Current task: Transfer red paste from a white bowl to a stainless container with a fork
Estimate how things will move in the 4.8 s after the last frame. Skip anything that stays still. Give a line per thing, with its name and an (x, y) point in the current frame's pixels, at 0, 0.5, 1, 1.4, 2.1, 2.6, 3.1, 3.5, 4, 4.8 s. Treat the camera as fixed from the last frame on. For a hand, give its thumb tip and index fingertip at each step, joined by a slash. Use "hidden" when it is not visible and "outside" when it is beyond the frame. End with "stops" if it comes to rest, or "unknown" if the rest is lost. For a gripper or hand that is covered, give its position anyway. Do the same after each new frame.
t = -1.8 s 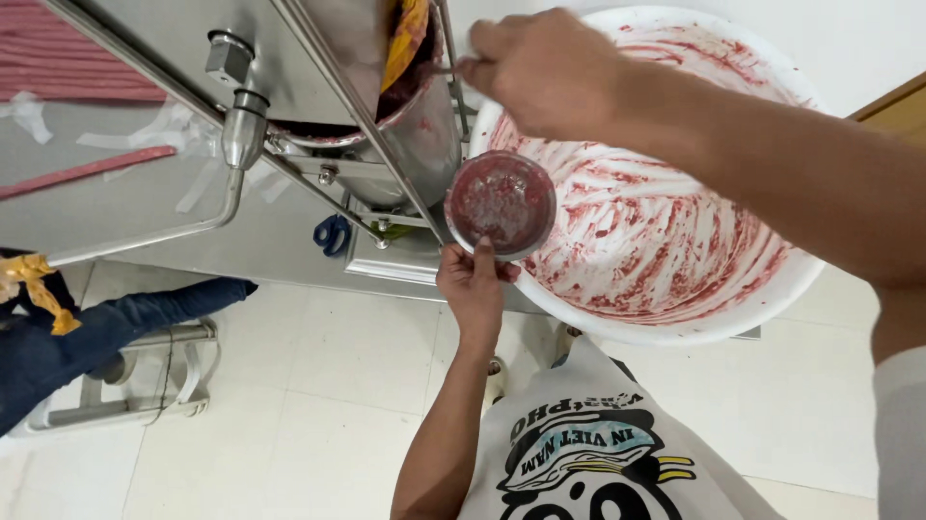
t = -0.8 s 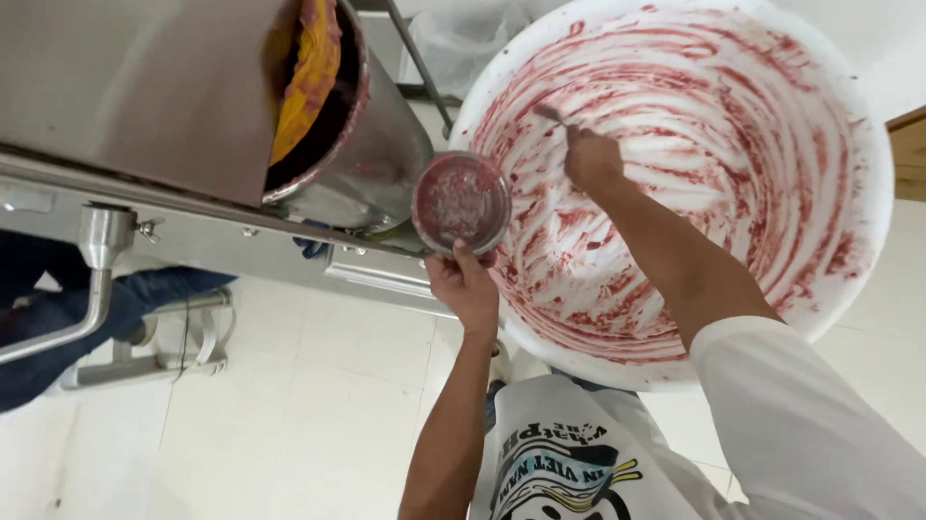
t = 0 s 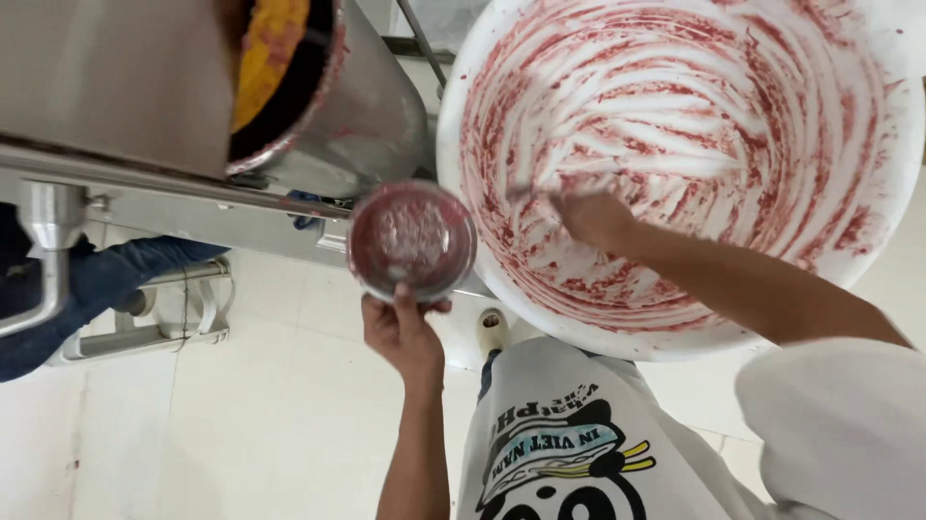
small stainless bowl: (411, 241) (409, 282) (401, 279) (382, 286) (407, 272) (393, 278) (395, 273) (398, 272) (403, 270) (414, 260)
metal fork: (538, 195) (521, 198) (486, 137) (528, 78) (522, 169) (565, 200) (552, 207) (530, 181) (561, 242) (540, 260)
left hand: (395, 283)/(402, 298) (393, 325)/(401, 338) (386, 320)/(389, 343) (369, 328)/(378, 344) (392, 314)/(397, 331) (378, 321)/(384, 339) (379, 316)/(384, 336) (383, 318)/(390, 335) (388, 314)/(394, 332) (395, 301)/(397, 319)
right hand: (573, 221)/(568, 209) (555, 204)/(547, 195) (526, 133)/(526, 138) (561, 91)/(557, 79) (553, 176)/(542, 165) (602, 232)/(593, 212) (589, 237)/(580, 218) (566, 193)/(555, 180) (590, 272)/(580, 255) (559, 277)/(547, 268)

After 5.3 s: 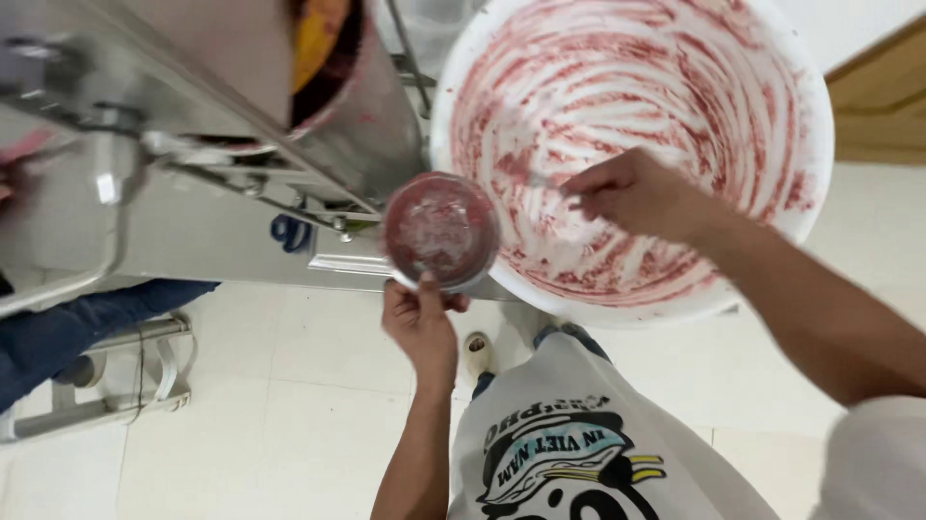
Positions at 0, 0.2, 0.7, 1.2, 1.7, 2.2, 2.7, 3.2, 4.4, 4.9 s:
small stainless bowl: (441, 233) (460, 203) (471, 220) (473, 204) (480, 130) (495, 156) (485, 162) (456, 111) (469, 152) (439, 195)
metal fork: (538, 179) (488, 84) (381, 35) (577, 94) (572, 216) (547, 222) (533, 188) (523, 181) (544, 181) (541, 253)
left hand: (426, 273)/(429, 290) (443, 244)/(442, 257) (450, 260)/(448, 281) (468, 246)/(468, 265) (466, 170)/(466, 187) (483, 198)/(487, 215) (471, 202)/(476, 215) (438, 162)/(443, 174) (454, 196)/(461, 210) (431, 237)/(437, 253)
right hand: (589, 217)/(561, 199) (560, 85)/(528, 98) (469, 59)/(413, 27) (626, 105)/(601, 105) (589, 250)/(597, 231) (579, 244)/(580, 231) (549, 195)/(545, 188) (558, 184)/(553, 176) (575, 212)/(575, 210) (559, 259)/(557, 265)

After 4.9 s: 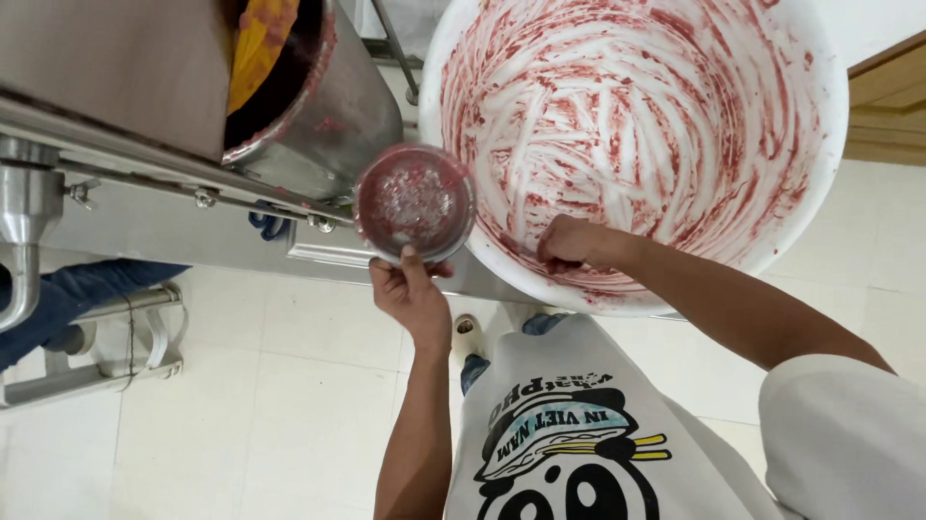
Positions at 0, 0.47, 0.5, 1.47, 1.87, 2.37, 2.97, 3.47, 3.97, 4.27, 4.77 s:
small stainless bowl: (415, 204) (402, 244) (402, 248) (424, 222) (443, 234) (438, 242) (494, 177) (448, 100) (447, 133) (450, 141) (456, 156)
metal fork: (527, 253) (485, 193) (479, 196) (461, 81) (337, 4) (356, 14) (701, 76) (543, 187) (520, 155) (521, 175) (514, 197)
left hand: (405, 248)/(411, 265) (390, 288)/(396, 306) (389, 291)/(396, 309) (409, 266)/(416, 282) (424, 273)/(422, 296) (417, 280)/(416, 300) (483, 213)/(485, 231) (428, 151)/(432, 166) (439, 180)/(443, 198) (436, 188)/(439, 205) (447, 203)/(451, 221)
right hand: (545, 260)/(543, 266) (489, 205)/(495, 210) (481, 207)/(490, 212) (493, 104)/(484, 106) (389, 4)/(393, 21) (467, 22)/(447, 20) (704, 100)/(714, 101) (567, 210)/(569, 205) (545, 188)/(545, 179) (546, 184)/(546, 173) (532, 223)/(539, 225)

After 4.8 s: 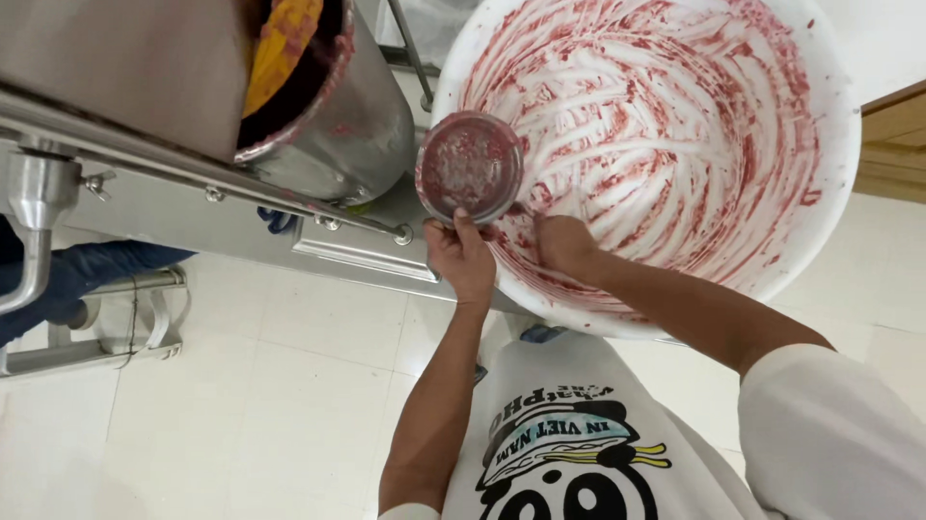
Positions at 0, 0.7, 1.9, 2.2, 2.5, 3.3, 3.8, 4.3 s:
small stainless bowl: (469, 169) (442, 168) (392, 305) (424, 270) (453, 249) (435, 270) (413, 305) (377, 323)
metal fork: (524, 211) (501, 202) (472, 141) (480, 102) (418, 45) (447, 35) (393, 166) (351, 184)
left hand: (457, 214)/(459, 232) (428, 213)/(432, 227) (383, 345)/(392, 360) (410, 312)/(413, 324) (426, 286)/(417, 311) (409, 302)/(401, 328) (389, 333)/(383, 356) (360, 351)/(356, 368)
right hand: (540, 239)/(547, 241) (513, 216)/(507, 222) (469, 150)/(470, 150) (514, 130)/(496, 138) (461, 39)/(464, 74) (516, 86)/(485, 68) (420, 200)/(396, 197) (357, 229)/(347, 226)

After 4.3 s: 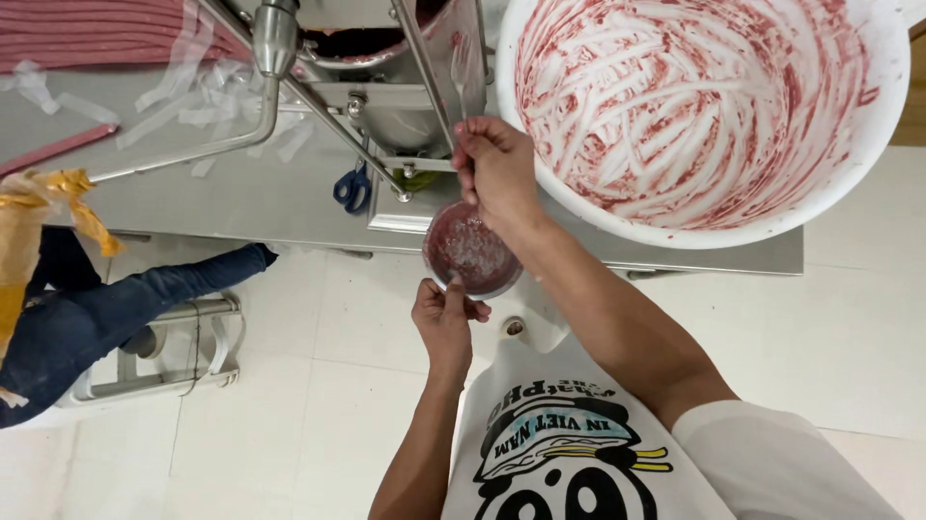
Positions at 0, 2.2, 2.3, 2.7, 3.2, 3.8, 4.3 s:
small stainless bowl: (472, 250) (540, 205) (560, 181) (621, 142) (569, 94) (540, 79) (529, 106)
metal fork: (462, 90) hidden hidden (783, 57) outside (585, 61) (563, 144)
large white bowl: (700, 69) (700, 69) (700, 69) (683, 82) (674, 93) (694, 87) (694, 87)
left hand: (458, 279)/(456, 296) (516, 240)/(519, 257) (537, 220)/(540, 238) (606, 181)/(604, 194) (546, 143)/(546, 157) (521, 121)/(525, 134) (528, 149)/(534, 162)

